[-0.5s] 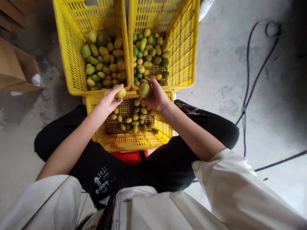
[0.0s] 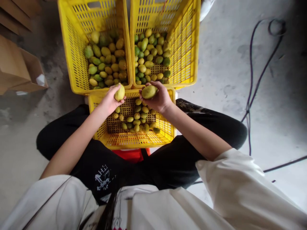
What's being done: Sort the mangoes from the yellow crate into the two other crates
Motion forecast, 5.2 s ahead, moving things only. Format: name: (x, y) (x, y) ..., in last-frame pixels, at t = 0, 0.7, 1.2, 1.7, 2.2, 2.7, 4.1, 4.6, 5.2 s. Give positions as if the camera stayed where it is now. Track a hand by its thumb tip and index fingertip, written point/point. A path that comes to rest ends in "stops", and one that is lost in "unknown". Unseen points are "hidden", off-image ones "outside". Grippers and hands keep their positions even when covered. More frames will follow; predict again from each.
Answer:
yellow-green mango: (119, 93) (117, 119) (118, 125) (119, 122) (120, 122) (120, 122) (126, 121) (124, 122) (122, 118)
olive-yellow oval mango: (149, 92) (139, 112) (137, 118) (139, 118) (139, 121) (139, 120) (139, 118) (139, 119) (143, 116)
left hand: (123, 82)/(119, 86) (115, 105)/(115, 113) (116, 118)/(116, 119) (114, 115)/(116, 116) (118, 116)/(118, 115) (118, 114)/(118, 116) (123, 111)/(123, 114) (125, 115)/(122, 115) (116, 111)/(120, 111)
right hand: (148, 81)/(148, 83) (141, 105)/(144, 106) (137, 112)/(140, 113) (143, 110)/(143, 112) (141, 114)/(139, 115) (141, 113)/(138, 115) (139, 110)/(140, 113) (137, 112)/(141, 113) (146, 109)/(144, 111)

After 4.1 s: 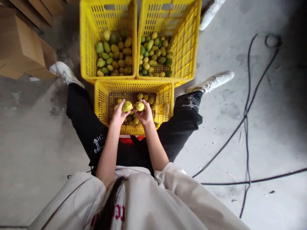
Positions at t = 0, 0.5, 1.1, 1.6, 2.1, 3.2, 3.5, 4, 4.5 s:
yellow-green mango: (127, 107) (125, 108) (124, 104) (121, 105) (124, 106) (108, 76) hidden hidden hidden
olive-yellow oval mango: (140, 106) (139, 107) (144, 105) (146, 105) (141, 106) hidden hidden hidden hidden
left hand: (125, 97)/(125, 100) (127, 101)/(124, 101) (119, 97)/(122, 98) (115, 99)/(121, 100) (123, 98)/(122, 101) (95, 74)/(100, 70) (21, 8)/(56, 3) (113, 90)/(113, 88) (125, 121)/(122, 118)
right hand: (140, 98)/(141, 100) (138, 100)/(142, 101) (146, 99)/(145, 100) (149, 101)/(146, 101) (145, 101)/(144, 99) unknown

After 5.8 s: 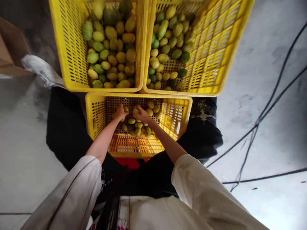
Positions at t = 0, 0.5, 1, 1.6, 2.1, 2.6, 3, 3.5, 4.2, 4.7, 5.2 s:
small yellow-green mango: (126, 110) (118, 130) (118, 146) (114, 142) (115, 143) (118, 141) (118, 144) (116, 146) (110, 154) (104, 159) (112, 149)
plump greenish-yellow mango: (136, 112) (139, 124) (149, 136) (149, 134) stops
left hand: (127, 113)/(125, 107) (119, 120)/(119, 117) (116, 128)/(118, 131) (114, 123)/(113, 129) (116, 122)/(114, 129) (115, 122)/(119, 128) (121, 126)/(118, 130) (122, 126)/(116, 130) (115, 131)/(112, 136) (102, 139)/(104, 143) (110, 130)/(112, 132)
right hand: (133, 116)/(133, 110) (135, 119)/(137, 116) (147, 124)/(149, 126) (147, 121)/(148, 126) (145, 122)/(148, 124) (148, 120)/(145, 124) (144, 119)/(144, 124) (141, 120)/(145, 122) (141, 118)/(144, 122) (146, 124)/(148, 126) (149, 122)/(147, 125)

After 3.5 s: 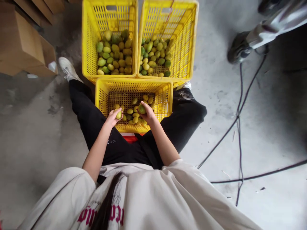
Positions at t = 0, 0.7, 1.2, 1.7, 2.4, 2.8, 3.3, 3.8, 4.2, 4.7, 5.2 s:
small yellow-green mango: (118, 115) (114, 115) (109, 122) (115, 115) (120, 118) (122, 110) stops
left hand: (123, 106)/(119, 109) (118, 107)/(116, 108) (107, 115)/(109, 115) (114, 107)/(115, 108) (116, 108)/(120, 112) (121, 103)/(119, 105) (127, 108)/(124, 105) (124, 104)/(122, 106) (119, 105)/(125, 104) (123, 107)/(122, 105) (125, 105)/(124, 105)
right hand: (138, 101)/(141, 104) (138, 96)/(141, 100) (142, 103)/(144, 106) (145, 103)/(143, 104) unknown

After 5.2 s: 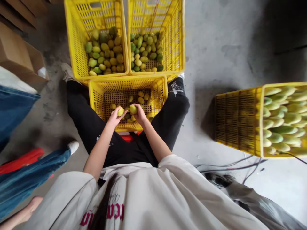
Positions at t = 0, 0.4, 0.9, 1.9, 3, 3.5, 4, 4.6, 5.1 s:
plump greenish-yellow mango: (133, 109) (133, 111) (136, 110) (135, 108) (137, 108) (137, 110) (135, 111) (137, 109) (139, 108)
left hand: (120, 105)/(120, 105) (121, 105)/(120, 107) (116, 106)/(121, 106) (116, 106)/(115, 106) (115, 107)/(118, 108) (118, 105)/(116, 106) (121, 104)/(118, 107) (114, 104)/(117, 107) (113, 104)/(114, 106)

